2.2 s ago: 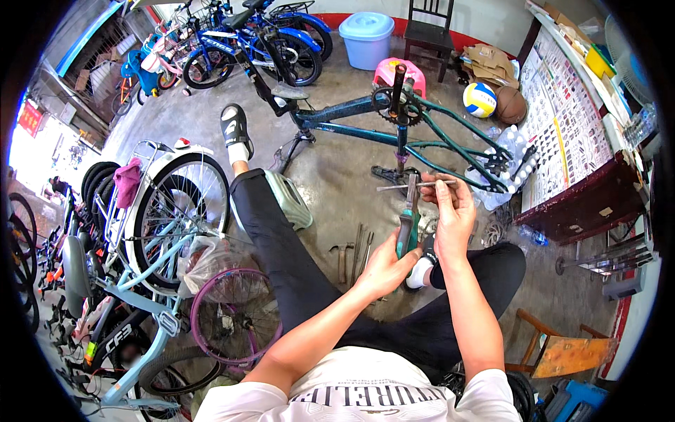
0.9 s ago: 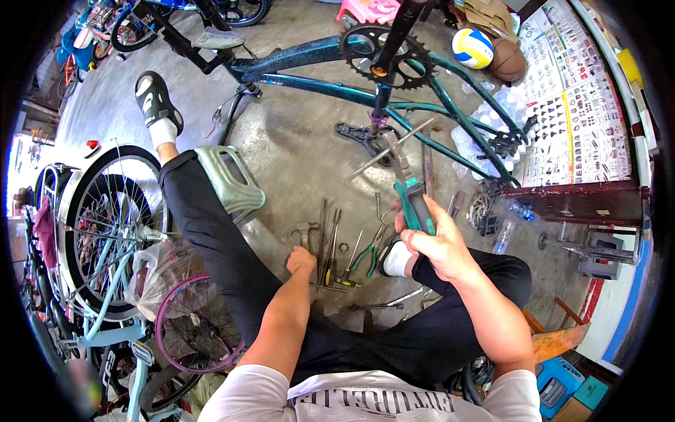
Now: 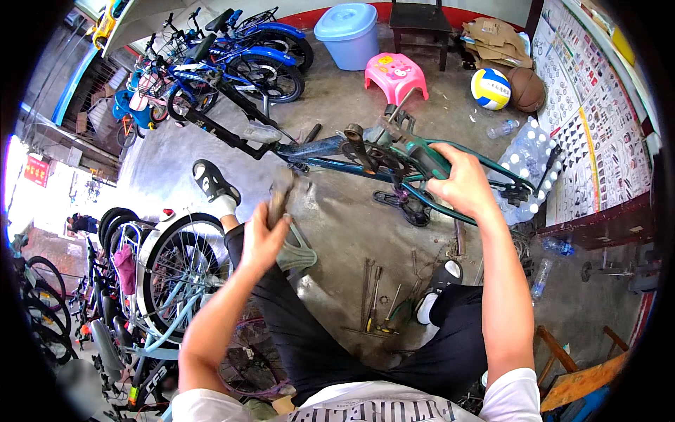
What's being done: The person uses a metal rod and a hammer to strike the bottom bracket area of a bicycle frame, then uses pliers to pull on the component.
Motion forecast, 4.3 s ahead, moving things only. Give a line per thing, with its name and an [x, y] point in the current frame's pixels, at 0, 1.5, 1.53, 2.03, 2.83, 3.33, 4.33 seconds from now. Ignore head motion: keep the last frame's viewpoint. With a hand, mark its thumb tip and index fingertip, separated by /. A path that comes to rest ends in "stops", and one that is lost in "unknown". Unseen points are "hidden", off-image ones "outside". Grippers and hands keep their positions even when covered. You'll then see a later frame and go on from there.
green-handled pliers: [418, 151] [469, 144] [469, 147] [462, 183] [421, 172] [415, 170] [422, 175]
thin metal rod: [394, 113] [475, 111] [474, 113] [453, 152] [391, 160] [386, 161] [392, 166]
wooden-handled claw hammer: [278, 197] [298, 12] [300, 11] [231, 82] [320, 137] [339, 127] [349, 44]
left hand: [288, 218]/[278, 218] [303, 13]/[298, 1] [305, 10]/outside [250, 71]/[251, 53] [314, 120]/[307, 123] [323, 108]/[323, 103] [327, 33]/[329, 24]
right hand: [435, 181]/[435, 150] [460, 158]/[468, 145] [460, 163]/[469, 148] [456, 196]/[471, 172] [438, 198]/[443, 162] [442, 197]/[439, 154] [450, 202]/[445, 165]

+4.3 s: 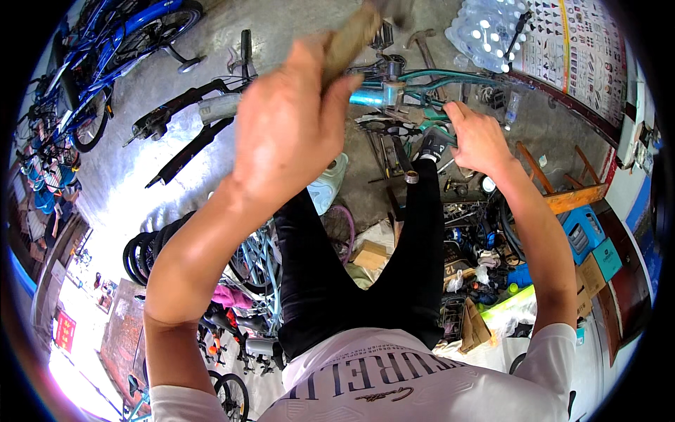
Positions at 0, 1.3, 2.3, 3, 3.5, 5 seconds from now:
green-handled pliers: [433, 121] [432, 131] [425, 128] [431, 128] stops
wooden-handled claw hammer: [351, 40] [344, 107] [353, 111] outside [315, 83] [334, 165]
left hand: [348, 76]/[327, 39] [336, 143]/[317, 126] [353, 146]/[333, 123] [190, 38]/[206, 43] [340, 133]/[323, 125] [371, 186]/[344, 183]
right hand: [460, 145]/[454, 116] [456, 151]/[447, 121] [453, 151]/[447, 122] [453, 150]/[447, 122] [452, 156]/[445, 128] [458, 156]/[450, 126]

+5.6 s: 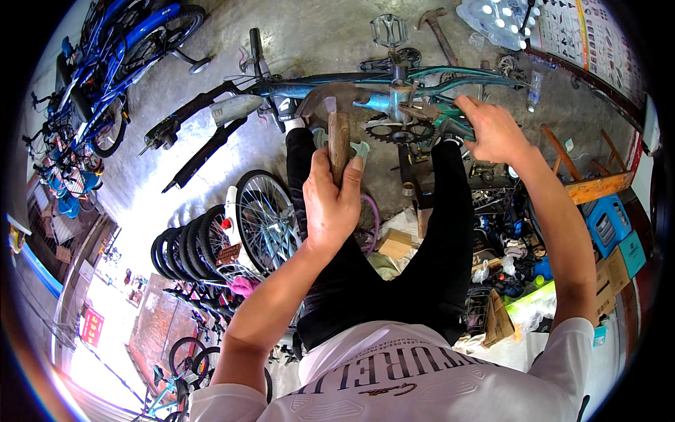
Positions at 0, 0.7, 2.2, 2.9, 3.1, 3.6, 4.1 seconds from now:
wooden-handled claw hammer: [339, 135] hidden [304, 144] [309, 131] stops
left hand: [361, 158]/[346, 156] [254, 31]/[244, 21] [327, 154]/[324, 160] [327, 142]/[325, 148] [326, 141]/[325, 148] [319, 144]/[311, 156] [320, 144]/[309, 152]

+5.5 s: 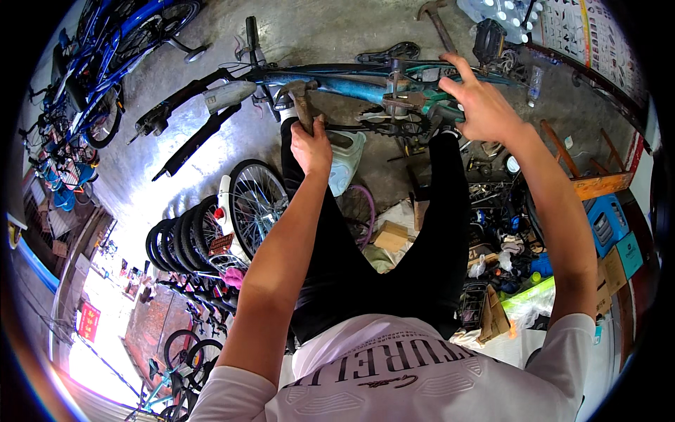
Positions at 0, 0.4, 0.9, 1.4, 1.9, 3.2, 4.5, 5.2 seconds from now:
green-handled pliers: [425, 101] [422, 101] [422, 100] [418, 103] [423, 104] [424, 108] [419, 109] [417, 116]
thin metal rod: [394, 92] [392, 91] [390, 93] [385, 94] [392, 94] [391, 98] [387, 102] [383, 111]
wooden-handled claw hammer: [303, 110] [301, 110] [309, 96] [298, 74] [311, 110] [288, 71] hidden [305, 84]
left hand: [319, 117]/[304, 124] [317, 119]/[301, 125] [318, 121]/[298, 106] [293, 87]/[259, 59] [321, 137]/[306, 125] [303, 101]/[287, 88] outside [323, 111]/[302, 107]
right hand: [468, 120]/[449, 91] [469, 118]/[445, 86] [469, 119]/[449, 87] [468, 120]/[447, 87] [469, 122]/[449, 87] [468, 127]/[447, 92] [462, 130]/[445, 92] [460, 139]/[442, 102]

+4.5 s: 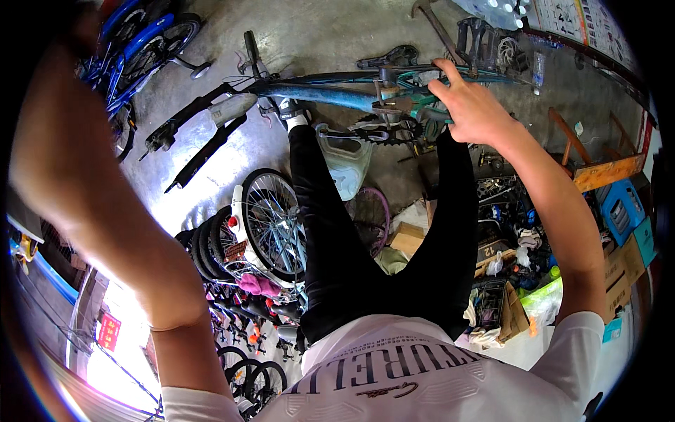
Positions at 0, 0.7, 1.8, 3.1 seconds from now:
green-handled pliers: [413, 107] [412, 113] [443, 159] [439, 127]
thin metal rod: [381, 103] [378, 112] [402, 161] [407, 125]
wooden-handled claw hammer: hidden [291, 95] [319, 135] [339, 126]
left hand: [149, 10]/[143, 11] [311, 119]/[292, 117] [328, 132]/[335, 132] [347, 122]/[357, 125]
right hand: [459, 123]/[437, 87] [458, 132]/[435, 97] [468, 153]/[456, 129] [460, 150]/[454, 120]

